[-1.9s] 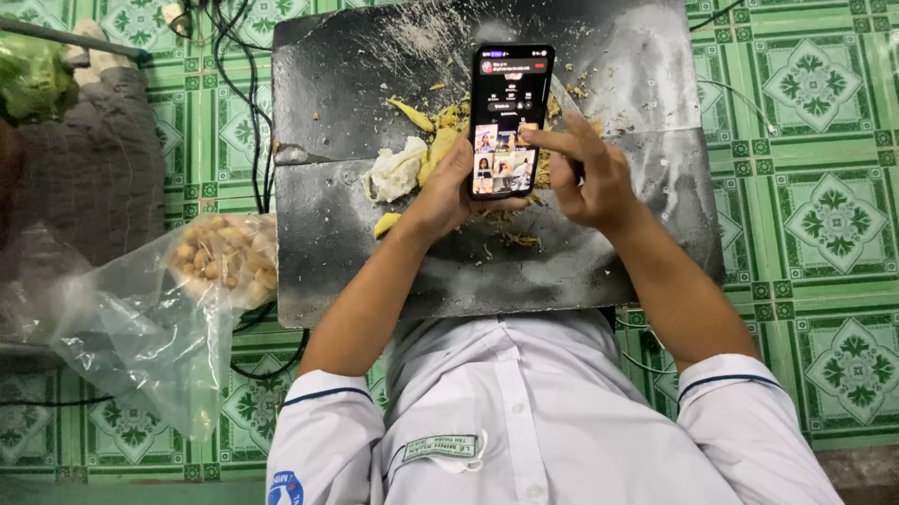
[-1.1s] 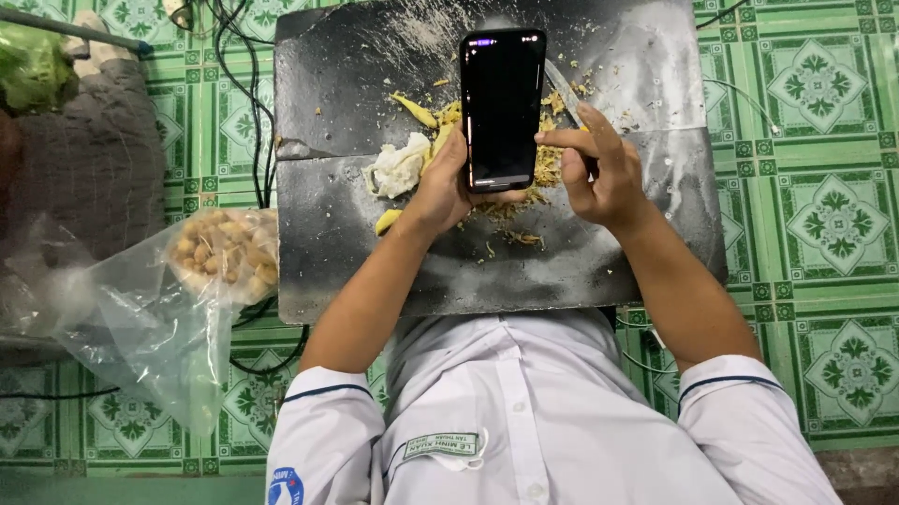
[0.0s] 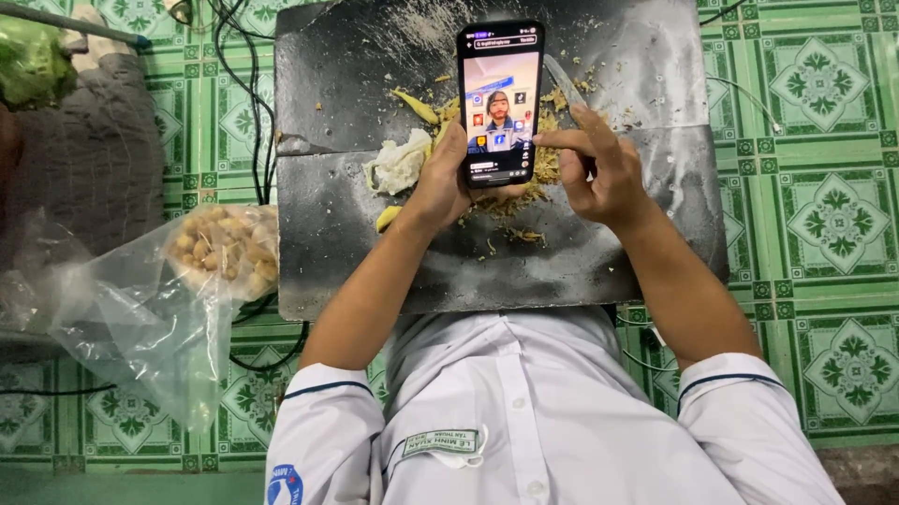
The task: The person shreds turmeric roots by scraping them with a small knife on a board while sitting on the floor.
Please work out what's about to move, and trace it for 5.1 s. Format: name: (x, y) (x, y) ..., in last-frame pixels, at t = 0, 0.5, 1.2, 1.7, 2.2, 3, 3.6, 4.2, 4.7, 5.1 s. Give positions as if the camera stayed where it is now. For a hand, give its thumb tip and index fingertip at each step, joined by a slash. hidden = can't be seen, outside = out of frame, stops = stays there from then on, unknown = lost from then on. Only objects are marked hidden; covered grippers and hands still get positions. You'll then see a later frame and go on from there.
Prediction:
right hand: (571, 149)/(574, 102) (572, 151)/(573, 104) (571, 152)/(573, 103) (571, 152)/(572, 104) (568, 152)/(569, 105) (567, 152)/(565, 105) (554, 156)/(550, 112) (555, 155)/(551, 113) (551, 161)/(549, 116) (551, 164)/(549, 116)

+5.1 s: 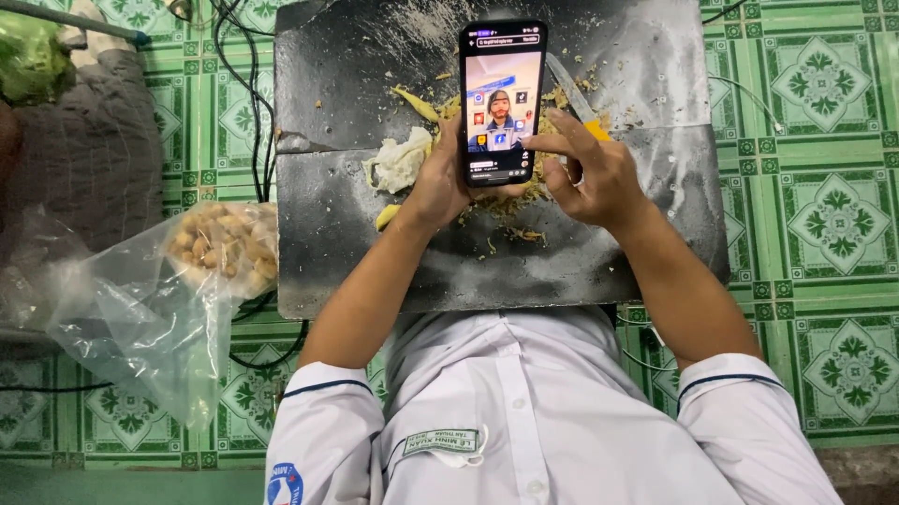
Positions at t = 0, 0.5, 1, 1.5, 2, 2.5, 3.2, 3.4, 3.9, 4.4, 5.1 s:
black smartphone: (501, 102) (502, 103) (502, 104) (502, 104) (502, 104) (504, 103) (521, 119) (525, 121) (524, 120) (507, 106) (499, 103)
left hand: (440, 117)/(491, 99) (440, 118)/(492, 100) (440, 118)/(491, 100) (441, 118)/(489, 100) (441, 118)/(490, 100) (441, 118)/(493, 100) (461, 120)/(506, 117) (464, 122)/(510, 118) (464, 123)/(506, 115) (451, 116)/(492, 99) (453, 117)/(483, 97)
right hand: (551, 162)/(550, 112) (548, 161)/(548, 113) (548, 161)/(549, 112) (547, 161)/(548, 112) (547, 161)/(547, 114) (546, 160)/(547, 113) (553, 155)/(567, 98) (552, 155)/(567, 96) (558, 153)/(573, 97) (557, 151)/(566, 98) (557, 152)/(558, 105)

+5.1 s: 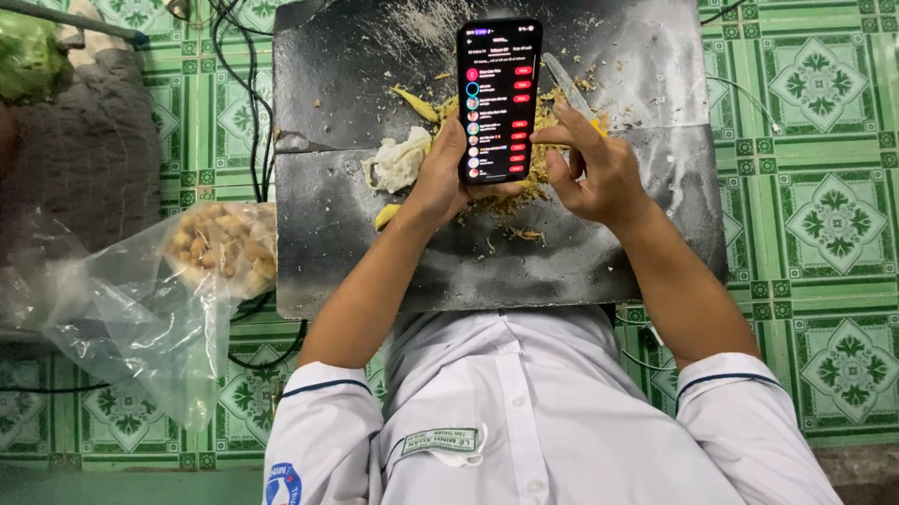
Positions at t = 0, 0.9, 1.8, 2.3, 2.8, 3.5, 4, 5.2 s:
right hand: (556, 151)/(557, 104) (544, 158)/(544, 108) (535, 166)/(530, 123) (548, 159)/(543, 118) (548, 160)/(543, 117) (550, 161)/(541, 119) (550, 155)/(546, 108) (545, 166)/(530, 126)

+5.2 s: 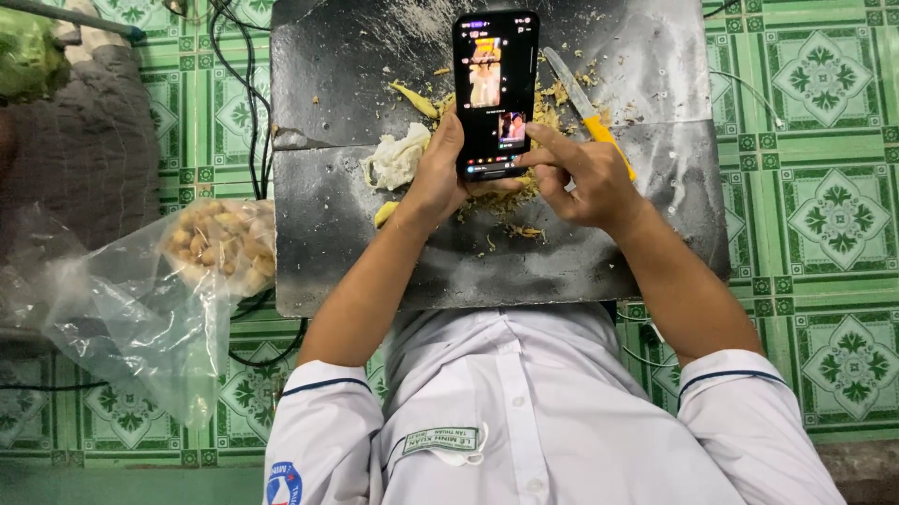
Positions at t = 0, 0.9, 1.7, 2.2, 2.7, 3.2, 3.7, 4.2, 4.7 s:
left hand: (450, 113)/(480, 88) (452, 112)/(482, 87) (448, 113)/(479, 90) (443, 110)/(480, 88) (423, 104)/(473, 77) (432, 109)/(483, 90) stops
right hand: (543, 163)/(528, 122) (550, 155)/(541, 114) (543, 170)/(528, 126) (549, 170)/(537, 124) (555, 167)/(548, 121) (551, 159)/(551, 112) (543, 168)/(537, 126) (541, 166)/(532, 123) (531, 166)/(524, 118)

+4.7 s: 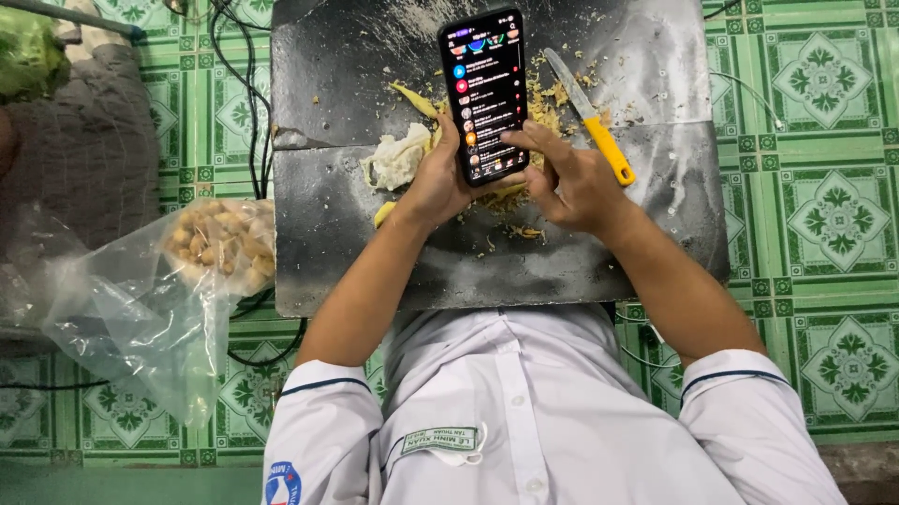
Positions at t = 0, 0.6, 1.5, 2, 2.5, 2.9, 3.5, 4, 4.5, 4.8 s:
black smartphone: (485, 98) (486, 107) (450, 95) (186, 138) (275, 223) hidden hidden hidden hidden hidden
small knife with yellow handle: (590, 116) (590, 116) (590, 116) (590, 116) (590, 116) (590, 116) (601, 120) (620, 97) (626, 86) (591, 90)
left hand: (434, 106)/(487, 93) (433, 111)/(483, 90) (393, 80)/(472, 65) (184, 148)/(155, 104) (288, 225)/(266, 202) (291, 218)/(271, 193) (281, 203)/(269, 192) (161, 219)/(155, 211) (481, 129)/(471, 110) (480, 136)/(465, 123)
right hand: (531, 168)/(524, 120) (533, 166)/(522, 125) (601, 129)/(619, 89) (612, 97)/(614, 67) (609, 95)/(620, 62) (602, 102)/(623, 65) (600, 138)/(621, 85) (620, 115)/(628, 89) (605, 86)/(627, 36) (578, 102)/(593, 49)

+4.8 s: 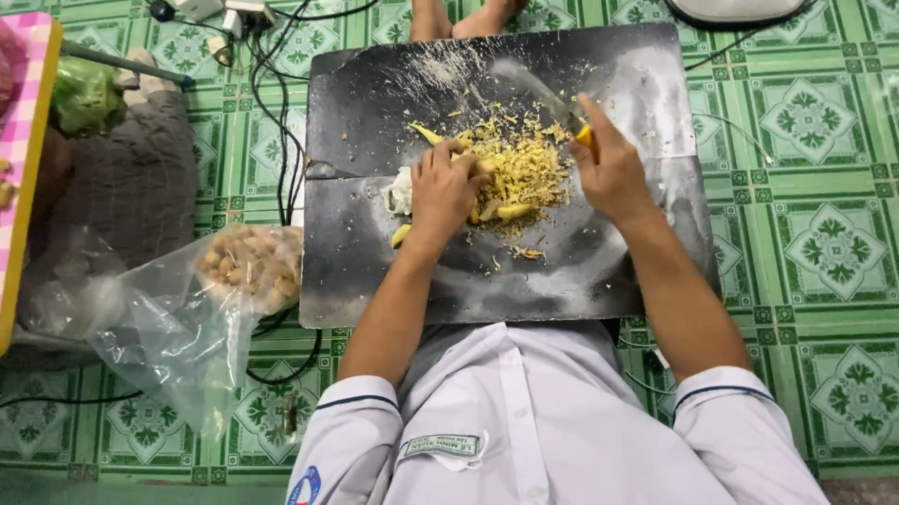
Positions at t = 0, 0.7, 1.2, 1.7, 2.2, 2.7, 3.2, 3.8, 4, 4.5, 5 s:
small knife with yellow handle: (573, 123) (519, 183) (519, 183) (539, 170) (535, 170) (532, 175) (528, 183) (525, 178) (529, 175) (525, 173) (521, 182)
thick turmeric root: (472, 168) (500, 170) (501, 169) (501, 169) (498, 172) (494, 173) (497, 168) (495, 167) (496, 166) (495, 173) (502, 172)
left hand: (486, 175)/(473, 164) (496, 176)/(504, 154) (493, 173)/(504, 154) (492, 172)/(510, 159) (484, 168)/(513, 166) (483, 163)/(509, 184) (482, 163)/(500, 186) (484, 168)/(505, 162) (486, 168)/(508, 166) (494, 179)/(500, 165) (498, 182)/(504, 156)
right hand: (571, 142)/(581, 98) (522, 193)/(509, 150) (519, 193)/(512, 145) (547, 173)/(521, 143) (541, 177)/(520, 149) (534, 181)/(519, 148) (525, 192)/(512, 152) (531, 184)/(512, 149) (529, 183)/(513, 152) (528, 183)/(513, 153) (522, 191)/(510, 151)

